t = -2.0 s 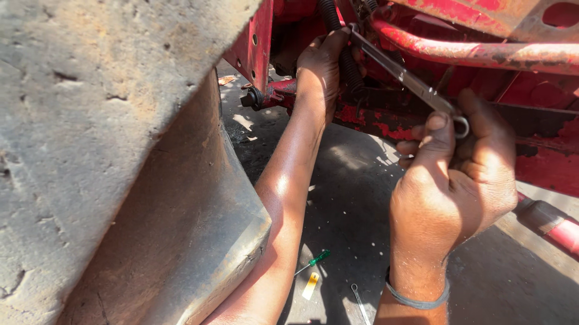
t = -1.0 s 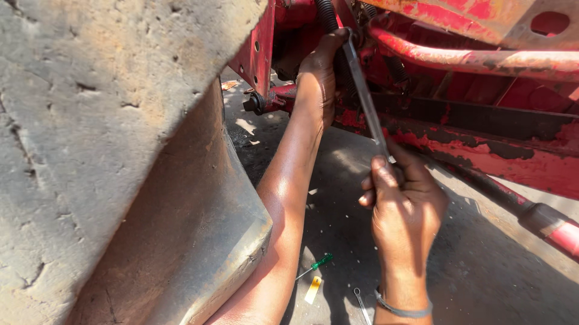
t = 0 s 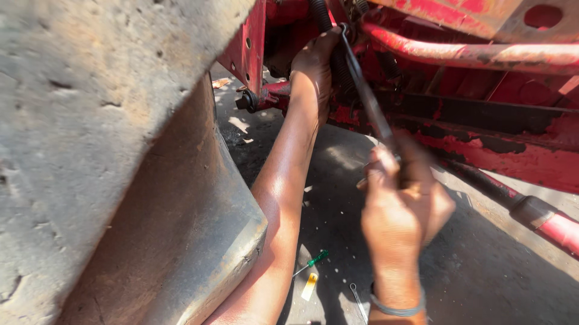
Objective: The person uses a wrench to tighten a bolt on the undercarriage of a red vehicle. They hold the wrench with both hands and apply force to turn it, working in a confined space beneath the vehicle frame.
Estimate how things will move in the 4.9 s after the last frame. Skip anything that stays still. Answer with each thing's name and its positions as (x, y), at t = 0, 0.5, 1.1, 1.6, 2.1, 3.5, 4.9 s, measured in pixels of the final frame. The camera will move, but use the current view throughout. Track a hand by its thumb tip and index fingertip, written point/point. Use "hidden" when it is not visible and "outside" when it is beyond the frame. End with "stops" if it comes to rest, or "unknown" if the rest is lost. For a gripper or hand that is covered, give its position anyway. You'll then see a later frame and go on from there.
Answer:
silver ring wrench: (369, 101) (405, 71) (359, 98) (377, 94) (390, 74) stops
left hand: (333, 26)/(344, 38) (337, 32)/(340, 38) (335, 29)/(341, 41) (320, 28)/(337, 32) (336, 33)/(341, 40) stops
right hand: (381, 152)/(391, 134) (450, 99)/(466, 85) (370, 154)/(377, 142) (419, 140)/(423, 125) (428, 108)/(435, 97) (428, 102)/(432, 95) (430, 113)/(440, 94)

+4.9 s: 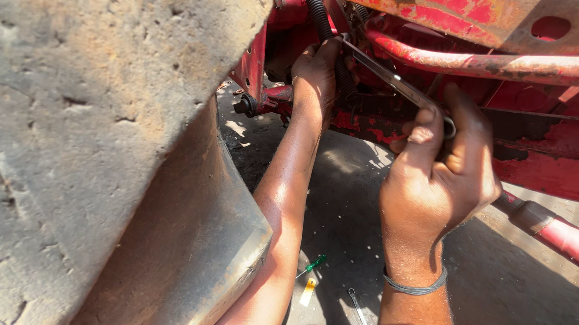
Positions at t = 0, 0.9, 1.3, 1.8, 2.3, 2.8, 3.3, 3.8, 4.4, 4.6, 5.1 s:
silver ring wrench: (396, 82) (397, 81) (363, 109) (361, 102) (399, 85) (354, 102) (403, 83) (345, 103) (382, 99) (381, 96) (378, 86)
left hand: (337, 37)/(343, 44) (337, 37)/(342, 45) (339, 38)/(341, 48) (332, 35)/(338, 47) (337, 37)/(343, 43) (335, 36)/(343, 47) (339, 33)/(343, 46) (333, 27)/(342, 39) (360, 35)/(348, 12) (371, 22)/outside (378, 17)/(383, 3)
right hand: (436, 121)/(446, 101) (435, 119)/(437, 110) (377, 164)/(379, 153) (389, 161)/(386, 146) (438, 121)/(439, 105) (368, 161)/(368, 151) (433, 123)/(440, 110) (347, 161)/(347, 149) (376, 144)/(367, 141) (380, 141)/(369, 136) (378, 117)/(367, 113)

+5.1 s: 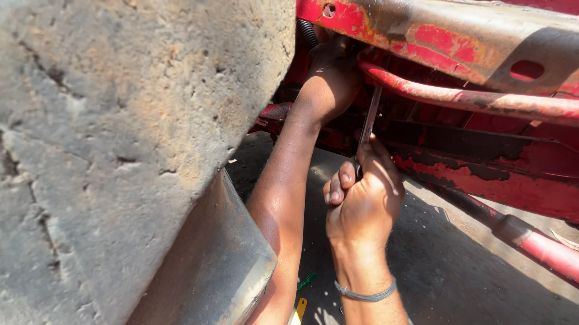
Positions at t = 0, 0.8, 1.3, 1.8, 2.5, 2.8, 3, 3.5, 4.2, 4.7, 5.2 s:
silver ring wrench: (372, 113) (374, 113) (390, 115) (410, 115) hidden hidden hidden (340, 110) (341, 111) (346, 112) (351, 113)
left hand: (367, 47)/(372, 34) (377, 70)/(374, 38) (382, 80)/(382, 44) (377, 65)/(369, 34) (330, 83)/(326, 62) (325, 64)/(321, 38) (336, 64)/(335, 42) (342, 93)/(336, 75) (347, 88)/(345, 84) (322, 74)/(308, 58) (346, 85)/(314, 56)
right hand: (373, 142)/(361, 138) (376, 141)/(354, 130) (410, 145)/(405, 144) (426, 146)/(431, 128) (304, 166)/(331, 118) (362, 165)/(379, 135) (362, 151)/(382, 126) (359, 153)/(383, 136) (355, 153)/(385, 147) stops

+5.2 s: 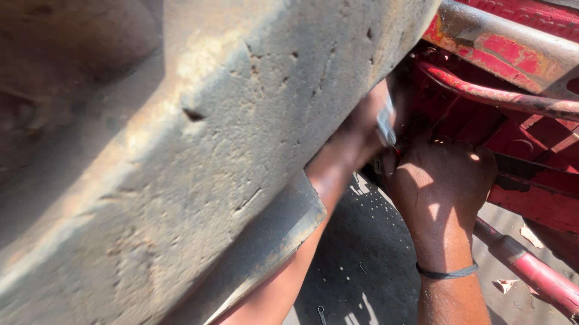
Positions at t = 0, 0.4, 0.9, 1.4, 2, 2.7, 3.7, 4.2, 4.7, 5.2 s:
silver ring wrench: (387, 110) (368, 95) (372, 90) (376, 86) (359, 72) (362, 77) (350, 46) (358, 52) (355, 31) (348, 55)
left hand: (389, 83)/(368, 50) (416, 61)/(386, 23) (339, 103)/(349, 69) (398, 82)/(383, 62) (376, 59)/(379, 60) (393, 72)/(394, 63) (376, 46)/(377, 49) (389, 48)/(383, 42) (380, 40)/(372, 38) (385, 53)/(378, 59)
right hand: (387, 141)/(415, 144) (392, 144)/(422, 148) (389, 139)/(419, 144) (393, 141)/(423, 147) (398, 147)/(428, 154) (401, 150)/(432, 157) (402, 150)/(434, 158) (400, 147)/(431, 157) stops

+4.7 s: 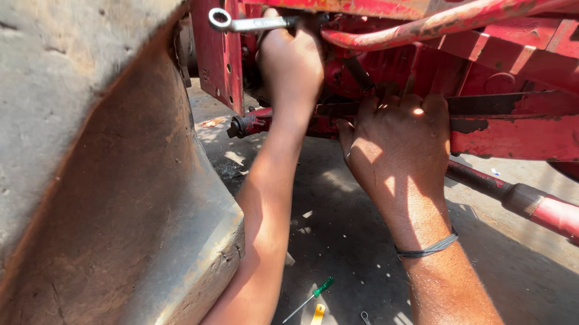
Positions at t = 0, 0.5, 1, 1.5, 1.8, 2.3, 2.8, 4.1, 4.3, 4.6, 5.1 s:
silver ring wrench: (270, 23) (269, 47) (265, 42) (299, 66) (280, 66) (308, 81) (297, 68) (259, 35) (259, 36) (265, 41) (253, 20)
left hand: (296, 22)/(291, 23) (303, 33)/(302, 40) (289, 31)/(294, 47) (312, 44)/(314, 32) (298, 48)/(301, 43) (327, 67)/(332, 50) (307, 49)/(308, 45) (288, 35)/(296, 55) (286, 31)/(297, 48) (293, 20)/(289, 30) (283, 18)/(291, 31)
right hand: (343, 118)/(380, 119) (345, 117)/(378, 116) (349, 110)/(367, 118) (344, 117)/(356, 126) (347, 115)/(359, 126) (345, 119)/(358, 132) (346, 115)/(359, 130) (345, 117)/(360, 134) (341, 118)/(358, 135) (335, 117)/(353, 136) (338, 117)/(359, 137)

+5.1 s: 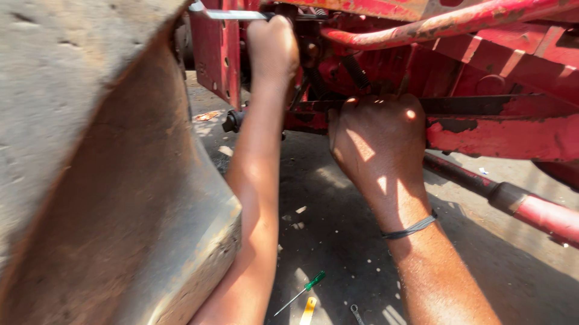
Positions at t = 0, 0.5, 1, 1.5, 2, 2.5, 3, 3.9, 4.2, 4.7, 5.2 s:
silver ring wrench: (252, 15) (254, 17) (268, 46) (253, 19) (282, 65) (254, 8) (298, 69) (305, 76) (286, 60) (253, 13) (291, 68)
left hand: (282, 15)/(290, 28) (288, 15)/(293, 17) (293, 31)/(299, 26) (277, 14)/(283, 20) (306, 37)/(307, 35) (274, 21)/(276, 17) (320, 45)/(320, 43) (291, 43)/(306, 41) (308, 38)/(312, 35) (272, 22)/(278, 19) (308, 41)/(312, 38)

